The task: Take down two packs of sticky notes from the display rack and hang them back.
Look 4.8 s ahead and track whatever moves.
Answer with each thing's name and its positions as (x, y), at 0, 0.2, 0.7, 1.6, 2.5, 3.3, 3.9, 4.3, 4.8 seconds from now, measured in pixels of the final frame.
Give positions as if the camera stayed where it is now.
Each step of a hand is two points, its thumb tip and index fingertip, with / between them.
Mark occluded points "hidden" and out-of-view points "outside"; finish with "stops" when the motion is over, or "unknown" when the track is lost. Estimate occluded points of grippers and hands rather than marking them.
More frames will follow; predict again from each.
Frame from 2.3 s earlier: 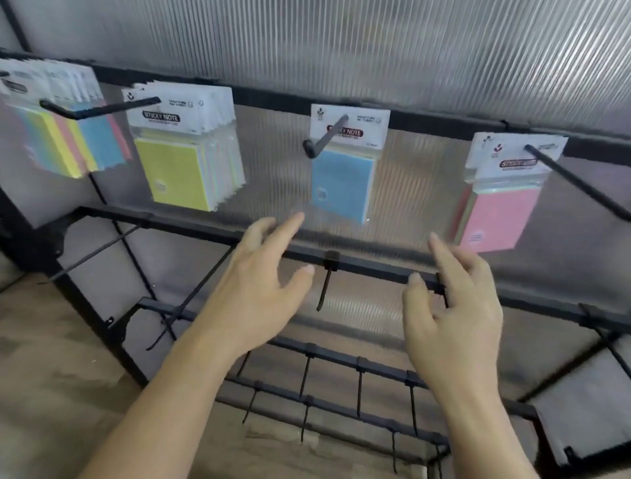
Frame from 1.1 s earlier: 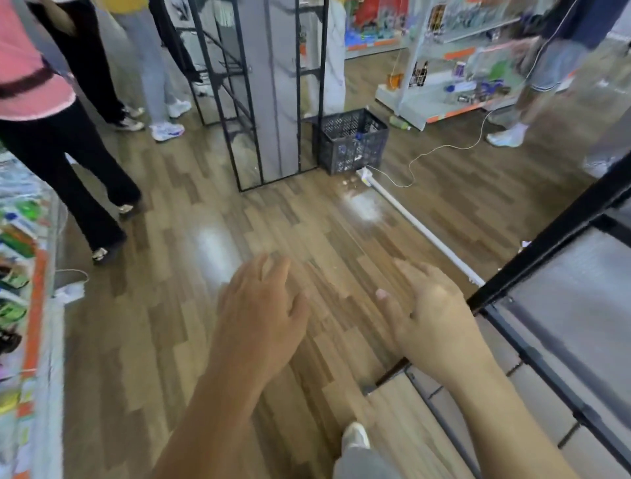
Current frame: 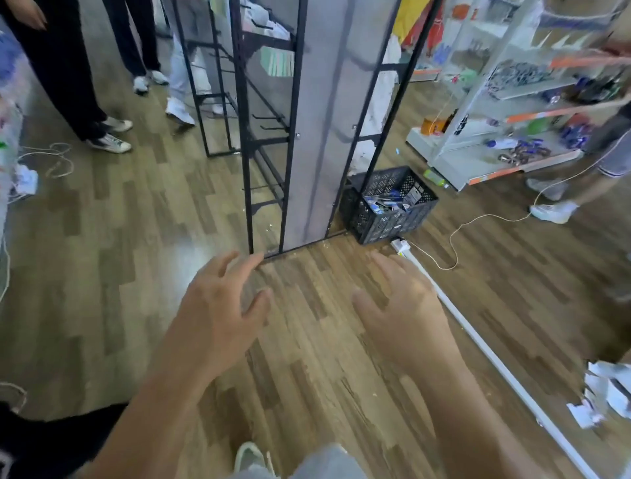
blue sticky note pack: hidden hidden hidden outside outside outside outside outside (158, 11)
pink sticky note pack: hidden hidden hidden outside outside outside outside (152, 17) (139, 96)
left hand: (267, 290)/(260, 252) (231, 207)/(227, 186) (198, 84)/(197, 66) outside outside outside outside (181, 14)/(184, 3) (190, 75)/(191, 59)
right hand: (356, 288)/(369, 251) (313, 220)/(331, 200) (225, 80)/(236, 67) outside outside outside outside (154, 33)/(153, 14) (135, 116)/(128, 95)

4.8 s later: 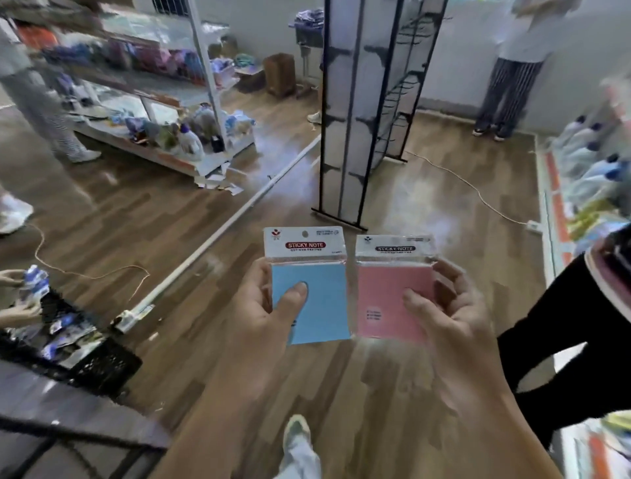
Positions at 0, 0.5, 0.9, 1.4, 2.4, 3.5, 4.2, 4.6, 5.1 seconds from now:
blue sticky note pack: (309, 285) (368, 132) (402, 99) (439, 55) (463, 11) outside outside outside outside
pink sticky note pack: (396, 288) (425, 146) (443, 118) (476, 59) (483, 15) outside outside outside outside
left hand: (310, 282)/(305, 268) (367, 136)/(367, 123) (402, 98)/(392, 74) (439, 51)/(440, 42) (467, 0)/outside outside outside outside outside
right hand: (408, 291)/(420, 258) (430, 152)/(446, 127) (447, 124)/(464, 100) (477, 60)/(482, 51) (483, 18)/(486, 5) outside outside outside outside

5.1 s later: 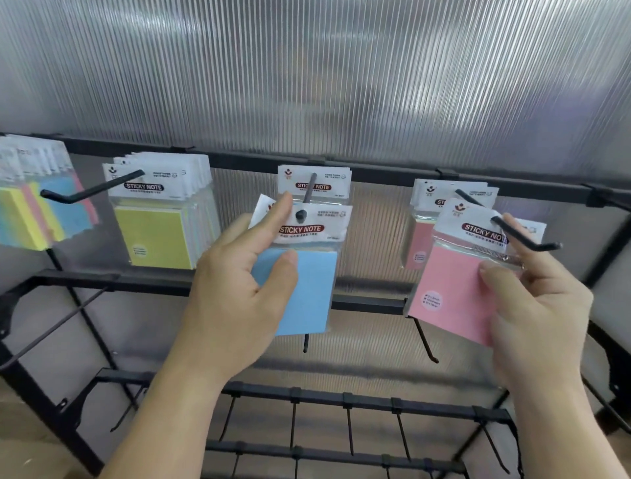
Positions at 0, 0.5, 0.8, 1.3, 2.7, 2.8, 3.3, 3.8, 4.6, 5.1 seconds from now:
blue sticky note pack: (299, 269) (316, 217) (315, 217) (315, 217) hidden hidden hidden hidden hidden hidden
pink sticky note pack: (470, 272) (449, 236) (452, 241) hidden hidden hidden hidden hidden hidden hidden
left hand: (290, 252)/(290, 189) (302, 215)/(288, 159) (297, 249)/(275, 197) outside/(101, 423) outside outside outside outside outside outside
right hand: (485, 264)/(497, 217) (457, 246)/(474, 202) (439, 287)/(473, 241) (188, 443)/(189, 389) outside outside outside outside outside outside

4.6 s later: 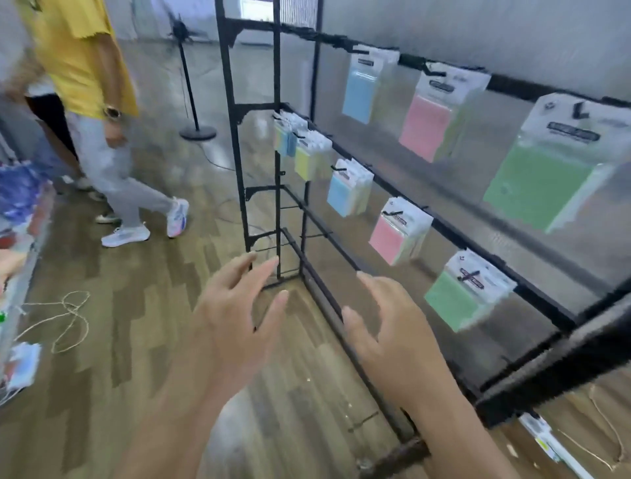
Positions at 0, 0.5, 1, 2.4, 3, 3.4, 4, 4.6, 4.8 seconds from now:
blue sticky note pack: (362, 87) (362, 87) (362, 87) (335, 89) (363, 265) outside hidden hidden hidden
pink sticky note pack: (434, 115) (434, 115) (434, 115) (373, 104) (347, 321) outside hidden hidden hidden
left hand: (285, 290)/(276, 257) (307, 153)/(312, 138) (354, 102)/(343, 73) (333, 82)/(333, 61) (371, 257)/(380, 243) outside unknown
right hand: (345, 305)/(352, 265) (350, 160)/(361, 147) (409, 125)/(455, 117) (377, 114)/(380, 83) (350, 354)/(395, 322) unknown

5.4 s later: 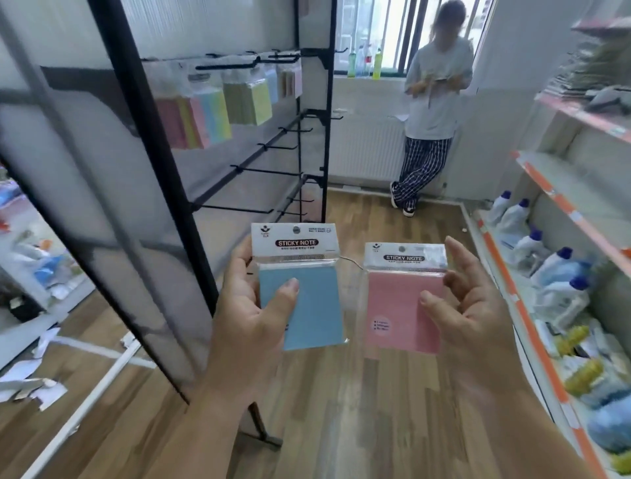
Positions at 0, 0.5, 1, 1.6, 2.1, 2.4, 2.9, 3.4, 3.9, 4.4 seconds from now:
blue sticky note pack: (300, 286) (354, 147) (345, 96) (332, 69) (322, 72) (316, 74) (307, 77) (280, 77) (281, 78) hidden
pink sticky note pack: (404, 298) (400, 157) (376, 106) (341, 77) (335, 74) (332, 73) (327, 70) (308, 70) (310, 72) hidden
left hand: (296, 285)/(278, 235) (351, 144)/(352, 125) (344, 97)/(341, 77) (330, 71)/(323, 46) unknown
right hand: (424, 295)/(442, 241) (406, 156)/(403, 139) (374, 106)/(373, 94) (337, 77)/(333, 66) unknown

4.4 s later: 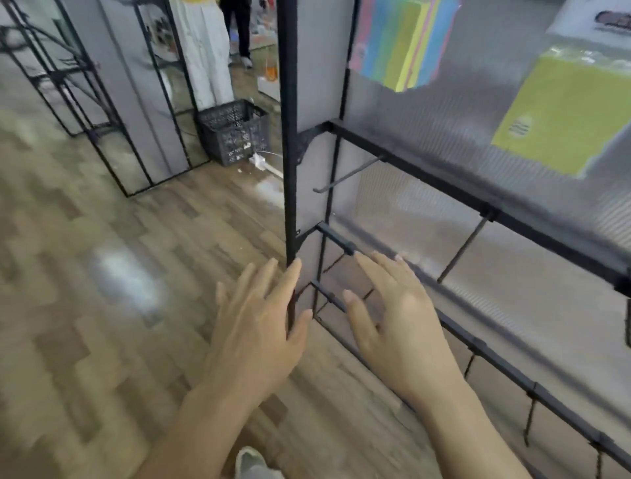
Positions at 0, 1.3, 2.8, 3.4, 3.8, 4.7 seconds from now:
left hand: (309, 300)/(294, 244) (64, 89)/(55, 78) outside outside outside outside
right hand: (348, 294)/(356, 258) (97, 80)/(109, 77) outside outside outside outside

